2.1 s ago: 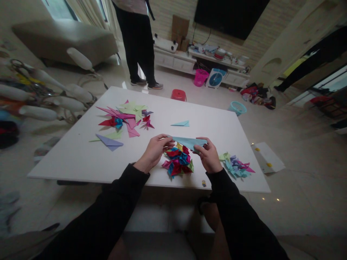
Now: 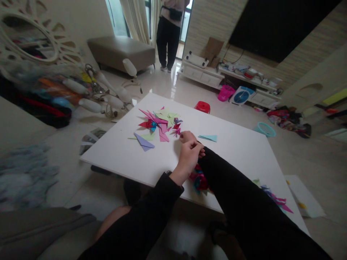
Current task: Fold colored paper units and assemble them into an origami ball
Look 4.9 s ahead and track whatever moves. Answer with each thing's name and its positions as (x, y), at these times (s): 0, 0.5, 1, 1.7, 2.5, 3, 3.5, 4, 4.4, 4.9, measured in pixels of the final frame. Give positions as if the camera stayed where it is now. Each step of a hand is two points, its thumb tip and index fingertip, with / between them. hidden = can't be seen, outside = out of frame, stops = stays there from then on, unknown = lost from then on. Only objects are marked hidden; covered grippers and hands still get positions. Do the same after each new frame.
pink folded paper plane: (163, 136) hidden hidden (217, 161) (215, 163) (215, 165) (212, 167) (212, 169) (212, 169) (214, 166)
left hand: (203, 146)/(203, 148) (197, 140)/(197, 144) (198, 142)/(198, 146) (221, 154)/(216, 153) (224, 156)/(217, 153) (226, 155)/(216, 152) (225, 154)/(219, 153) (225, 157)/(219, 155) (222, 155)/(219, 153) (220, 155)/(218, 153)

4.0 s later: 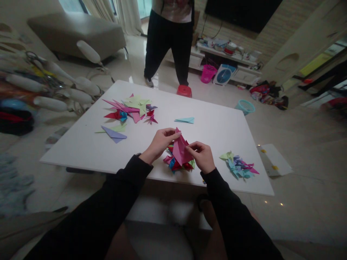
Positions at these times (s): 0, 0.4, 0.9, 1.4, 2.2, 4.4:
pink folded paper plane: (181, 149) (180, 149) (180, 145) (181, 146) (186, 138) (187, 120)
left hand: (183, 134)/(181, 134) (181, 134)/(182, 132) (180, 133)/(181, 132) (181, 135)/(180, 135) (169, 129)/(168, 131) (119, 126)/(115, 128)
right hand: (185, 147)/(187, 150) (184, 147)/(186, 147) (181, 150)/(183, 145) (182, 150)/(185, 147) (198, 143)/(203, 140) (204, 145)/(204, 147)

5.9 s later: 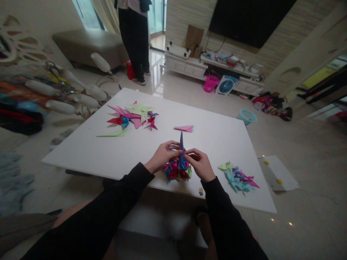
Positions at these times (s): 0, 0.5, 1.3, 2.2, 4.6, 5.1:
purple folded paper plane: (182, 152) (187, 152) (185, 152) (183, 148) (186, 129) (186, 129)
left hand: (185, 152)/(181, 146) (187, 150)/(183, 146) (182, 150)/(181, 151) (174, 138)/(174, 140) (109, 138)/(109, 139) (111, 135)/(110, 135)
right hand: (184, 155)/(185, 156) (193, 151)/(193, 154) (192, 151)/(191, 153) (191, 156)/(192, 152) (191, 159)/(190, 159) (193, 160)/(192, 160)

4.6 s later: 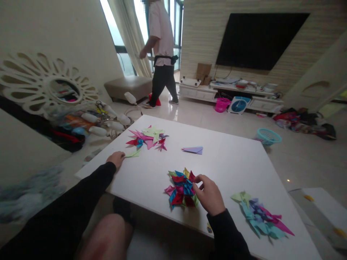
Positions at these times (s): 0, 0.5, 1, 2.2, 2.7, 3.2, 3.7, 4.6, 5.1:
light green folded paper plane: (133, 154) (132, 149) (199, 167) (204, 167) (205, 169) (191, 156) (197, 149) (193, 151) (193, 152)
left hand: (125, 158)/(125, 158) (127, 155)/(126, 155) (193, 176)/(189, 176) (193, 177)/(189, 174) (191, 181)/(187, 180) (179, 161)/(176, 161) (187, 146)/(186, 145) (180, 152)/(184, 148) (149, 147)/(145, 148)
right hand: (194, 184)/(194, 184) (197, 184)/(196, 185) (193, 175)/(193, 181) (198, 173)/(199, 173) (202, 172)/(203, 173) (217, 172)/(218, 171) (216, 172)/(216, 172) (209, 171)/(208, 174) (207, 172)/(207, 175)

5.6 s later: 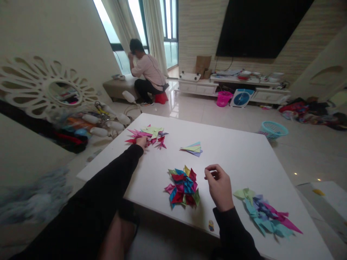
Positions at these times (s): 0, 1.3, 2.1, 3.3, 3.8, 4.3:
pink folded paper plane: hidden (189, 166) (186, 177) (170, 178) (180, 189) (181, 181)
right hand: (205, 169)/(206, 172) (190, 168)/(191, 169) (194, 169)/(195, 171) (186, 171)/(188, 174) (191, 174)/(197, 168) (193, 173)/(198, 172)

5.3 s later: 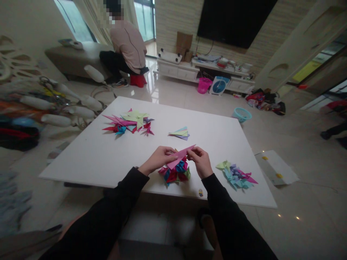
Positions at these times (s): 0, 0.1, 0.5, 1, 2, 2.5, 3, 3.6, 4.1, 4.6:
pink folded paper plane: (179, 157) (180, 156) (198, 139) (175, 135) (183, 135) stops
magenta paper pinwheel: hidden hidden hidden hidden (126, 124) (123, 116) (158, 144) (176, 160) (183, 162) (181, 162)
left hand: (180, 158)/(179, 156) (180, 159)/(178, 156) (167, 158)/(169, 158) (153, 150)/(157, 151) (133, 137)/(136, 135) (128, 134)/(128, 128) (163, 150)/(161, 147) (174, 158)/(173, 152) (183, 160)/(180, 151) (184, 163)/(175, 146)
right hand: (186, 151)/(187, 153) (185, 152)/(187, 154) (198, 136)/(198, 137) (175, 133)/(177, 135) (130, 123)/(127, 122) (134, 115)/(137, 115) (166, 157)/(164, 151) (183, 158)/(187, 157) (183, 164)/(184, 155) (184, 160)/(184, 157)

